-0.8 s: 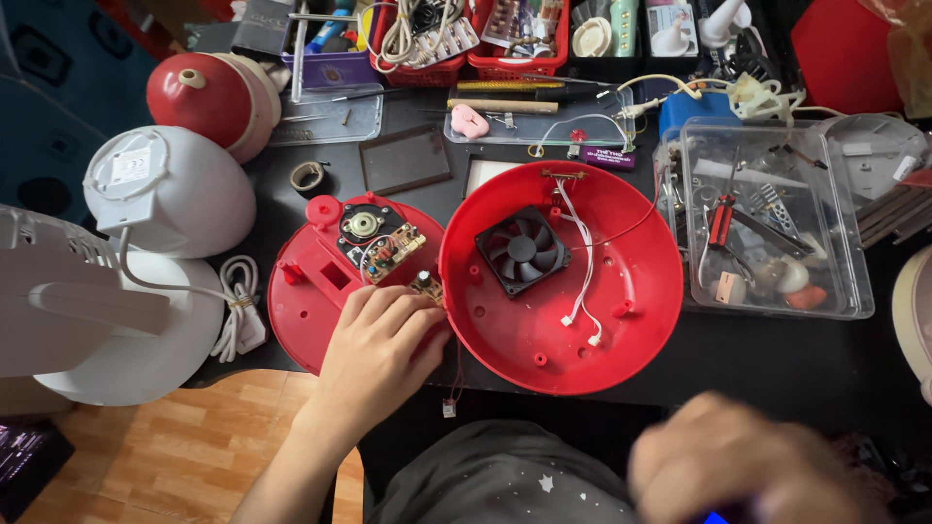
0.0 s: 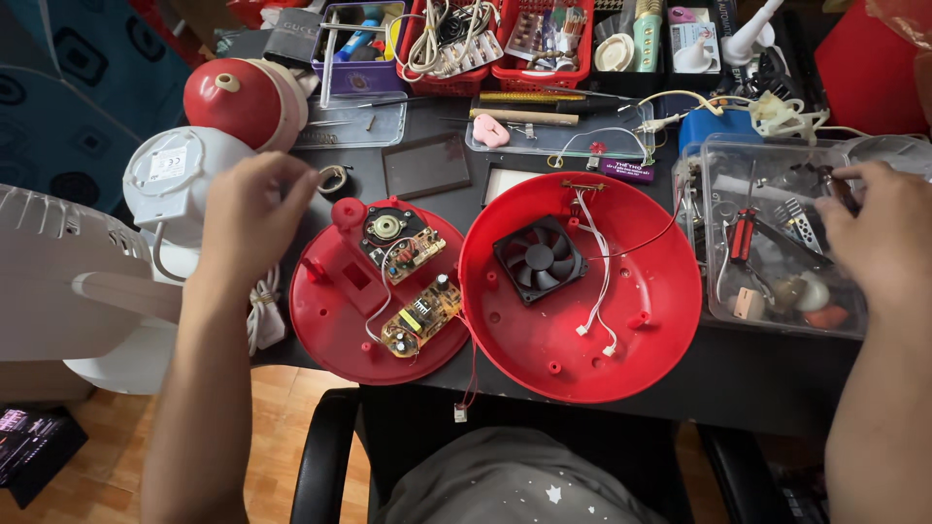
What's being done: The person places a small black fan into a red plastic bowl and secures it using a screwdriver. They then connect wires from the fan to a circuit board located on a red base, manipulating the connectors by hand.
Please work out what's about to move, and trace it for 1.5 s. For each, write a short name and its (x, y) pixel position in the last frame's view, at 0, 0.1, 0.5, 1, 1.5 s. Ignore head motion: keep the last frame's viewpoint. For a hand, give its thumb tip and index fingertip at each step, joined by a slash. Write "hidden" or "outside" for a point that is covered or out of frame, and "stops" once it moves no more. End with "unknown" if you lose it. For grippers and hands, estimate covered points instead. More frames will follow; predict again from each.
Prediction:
black electrical tape roll: (332, 180) (332, 180) (340, 177) (346, 109) (529, 251)
brown metallic lighter: (843, 195) (842, 197) (832, 211) (838, 210) (853, 206)
left hand: (315, 177)/(312, 185) (310, 166)/(311, 170) (337, 189)/(340, 172) (359, 130)/(343, 87) (521, 296)/(468, 194)
right hand: (820, 201)/(833, 176) (816, 201)/(833, 180) (835, 186)/(841, 162) (694, 145)/(684, 121) (546, 293)/(529, 227)

